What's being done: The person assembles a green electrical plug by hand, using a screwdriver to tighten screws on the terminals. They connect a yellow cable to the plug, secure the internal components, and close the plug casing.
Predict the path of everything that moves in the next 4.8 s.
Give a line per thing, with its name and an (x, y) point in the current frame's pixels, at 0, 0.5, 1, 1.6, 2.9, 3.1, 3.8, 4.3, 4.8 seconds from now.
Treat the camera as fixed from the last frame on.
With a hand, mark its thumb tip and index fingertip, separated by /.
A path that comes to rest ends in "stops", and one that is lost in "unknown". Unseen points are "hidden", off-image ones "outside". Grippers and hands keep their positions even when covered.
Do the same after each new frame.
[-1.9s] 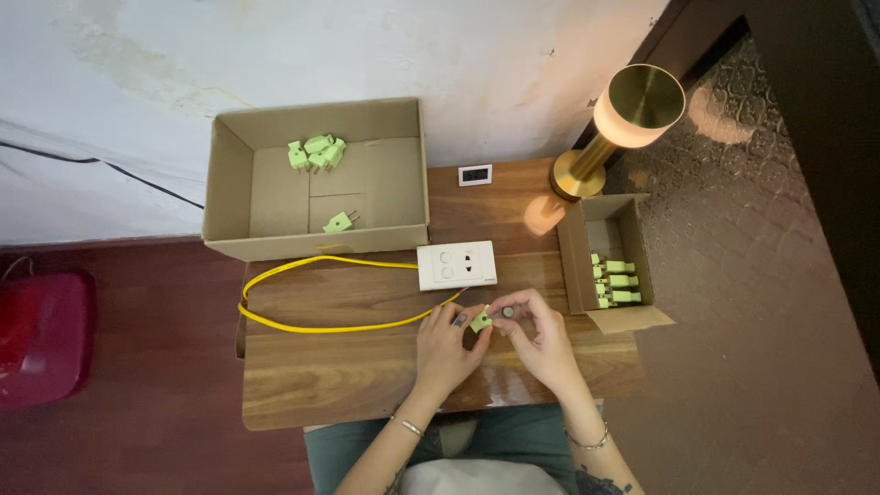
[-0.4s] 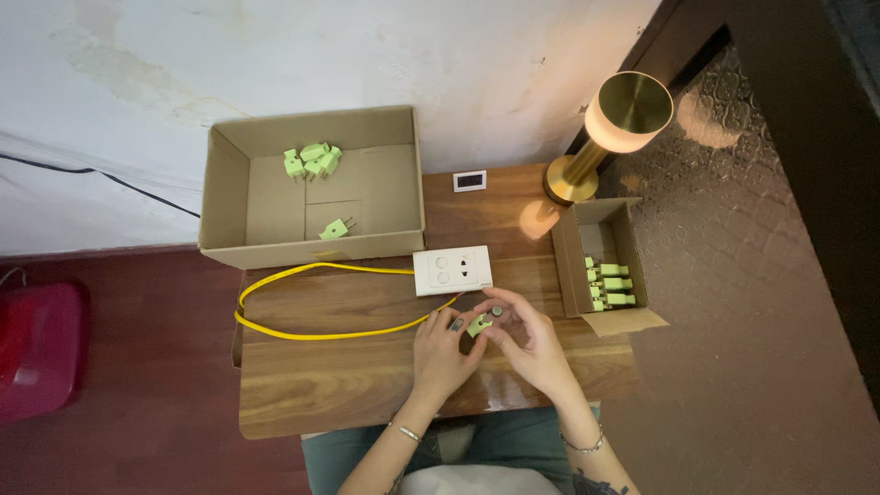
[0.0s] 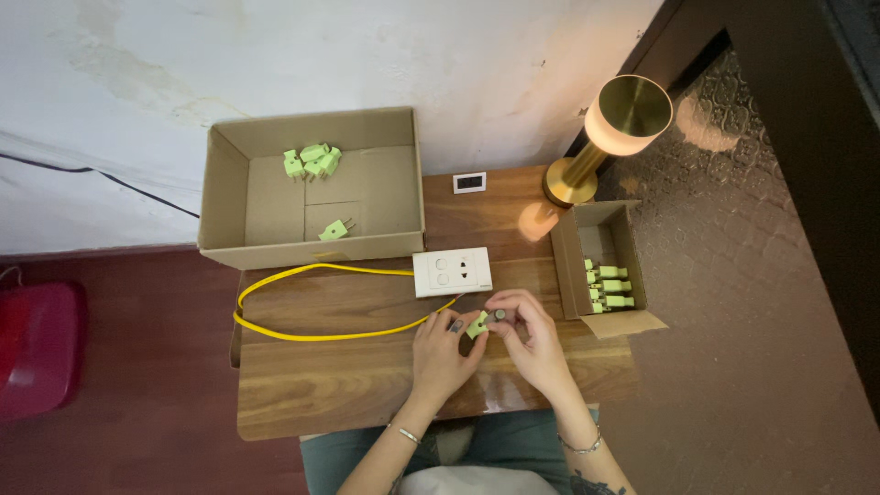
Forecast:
clear-handled screwdriver: (496, 316) (494, 315) (497, 315) (500, 315) (501, 319) (501, 321) (536, 309) (538, 300) (541, 309)
right hand: (487, 321)/(487, 309) (492, 326)/(486, 303) (505, 316)/(485, 300) (493, 318)/(493, 305) (489, 329)/(487, 304) (492, 325)/(491, 313) (538, 341)/(539, 340) (533, 338)/(533, 325) (513, 339)/(498, 323)

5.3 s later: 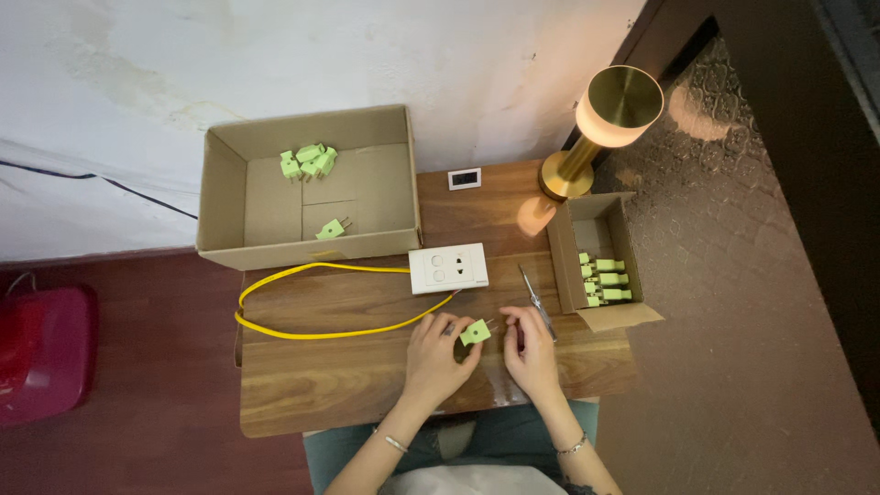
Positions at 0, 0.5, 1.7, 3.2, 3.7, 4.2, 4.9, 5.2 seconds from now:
left hand: (478, 344)/(473, 325) (473, 344)/(471, 323) (473, 351)/(472, 328) (458, 409)/(454, 396) unknown
right hand: (513, 330)/(500, 313) (507, 330)/(495, 317) (485, 349)/(478, 322) stops

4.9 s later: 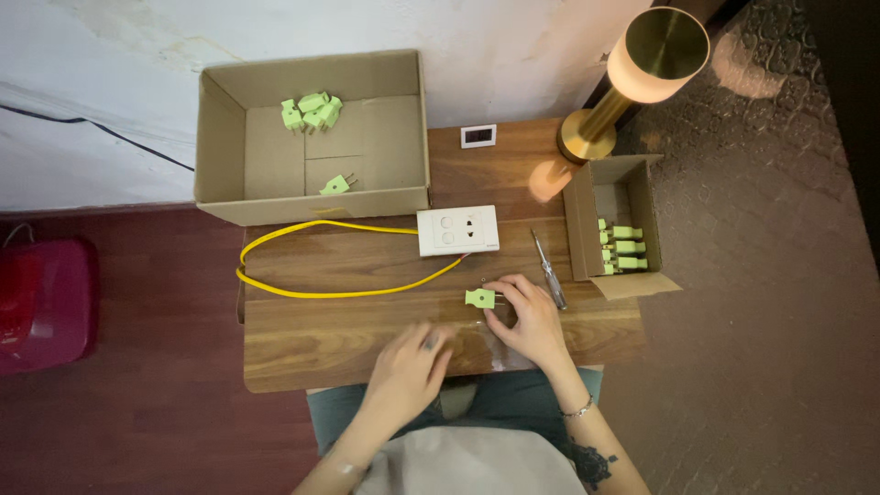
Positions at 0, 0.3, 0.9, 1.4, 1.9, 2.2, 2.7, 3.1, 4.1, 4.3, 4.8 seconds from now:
green plug cover: hidden hidden hidden (482, 298) (507, 270) (507, 266) (501, 265) (496, 267) (505, 257) stops
left hand: (445, 355)/(450, 340) (475, 318)/(472, 282) (479, 317)/(477, 292) (478, 318)/(475, 292) (480, 316)/(476, 293) stops
right hand: (487, 311)/(485, 288) (488, 315)/(487, 290) (489, 315)/(485, 290) (490, 314)/(487, 287) (514, 286)/(516, 263) (516, 281)/(517, 259) (511, 279)/(503, 261) (508, 278)/(499, 267) (509, 293)/(501, 290) stops

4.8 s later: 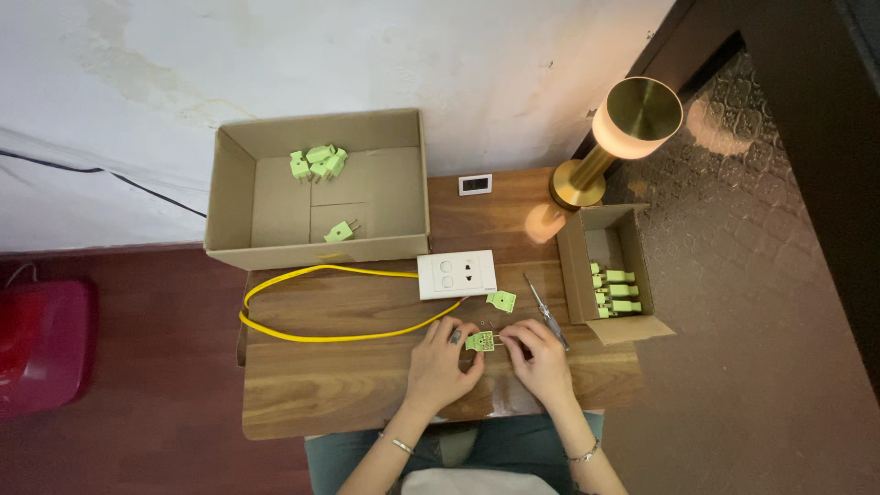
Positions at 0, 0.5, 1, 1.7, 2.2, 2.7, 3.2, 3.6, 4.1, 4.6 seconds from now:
brass plug pin: (496, 337) (503, 317) stops
brass plug pin: (495, 345) (495, 344) (495, 343) (502, 325) (499, 322) hidden hidden hidden hidden hidden
left hand: (479, 354)/(475, 333) (478, 354)/(475, 334) (479, 355)/(475, 334) (480, 359)/(477, 336) (478, 358)/(477, 336) (462, 356)/(472, 325) (454, 321)/(453, 313) (451, 337)/(450, 338) (450, 341)/(460, 343) (447, 345)/(460, 347)
right hand: (506, 336)/(502, 335) (515, 326)/(513, 324) (499, 350)/(499, 340) (509, 332)/(507, 329) (500, 341)/(501, 330) (490, 353)/(492, 333) stops

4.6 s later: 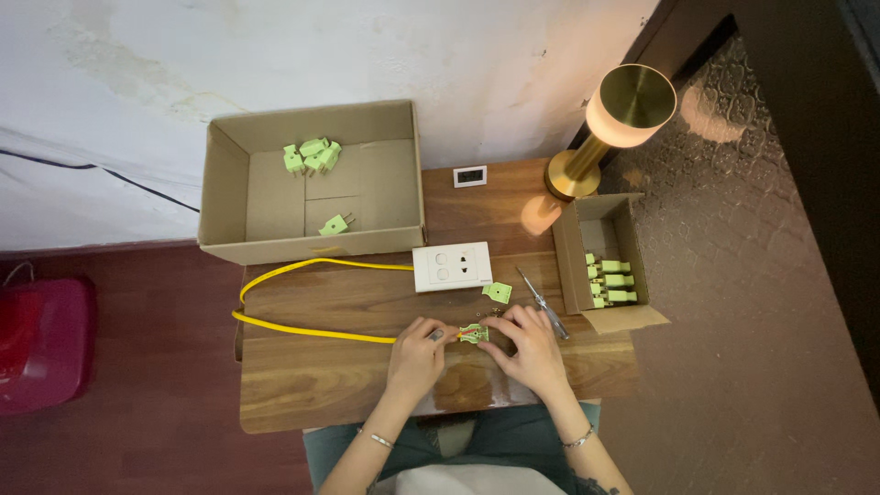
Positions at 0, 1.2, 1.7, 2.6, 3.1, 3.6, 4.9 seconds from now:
brass plug pin: (496, 311) (496, 311) (496, 311) (496, 311) (496, 311) (499, 310) (486, 326)
brass plug pin: hidden (497, 318) (494, 323) (483, 335) stops
right hand: (482, 346)/(484, 325) (504, 322)/(501, 318) (499, 324)/(497, 324) (484, 341)/(485, 337) (486, 341)/(486, 334) (507, 316)/(505, 311) (499, 332)/(489, 331)

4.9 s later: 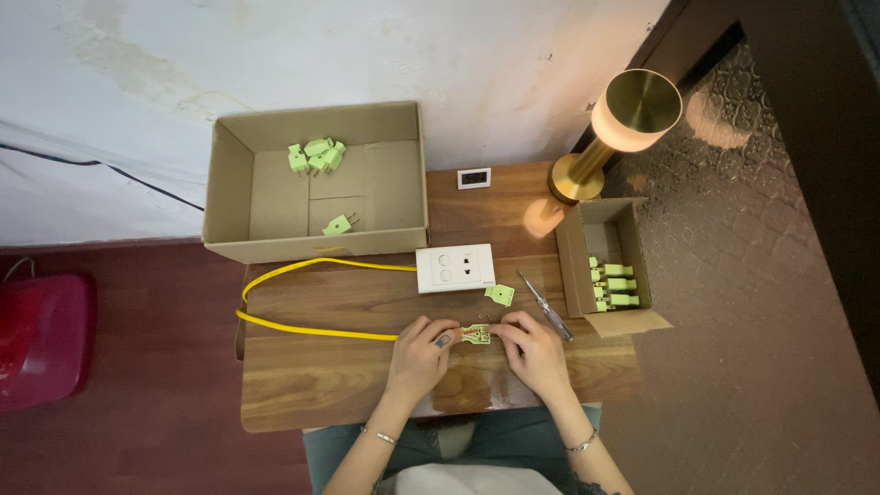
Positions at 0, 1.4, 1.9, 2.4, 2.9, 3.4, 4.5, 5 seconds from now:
green plug cover: (500, 294) (500, 294) (500, 294) (500, 294) (500, 294) (497, 294) (503, 304) (477, 330)
right hand: (501, 334)/(491, 334) (486, 340)/(486, 330) (487, 340)/(487, 330) (487, 341)/(486, 330) (508, 323)/(500, 317) (502, 308)/(502, 292) (508, 316)/(508, 293) (484, 346)/(478, 322)

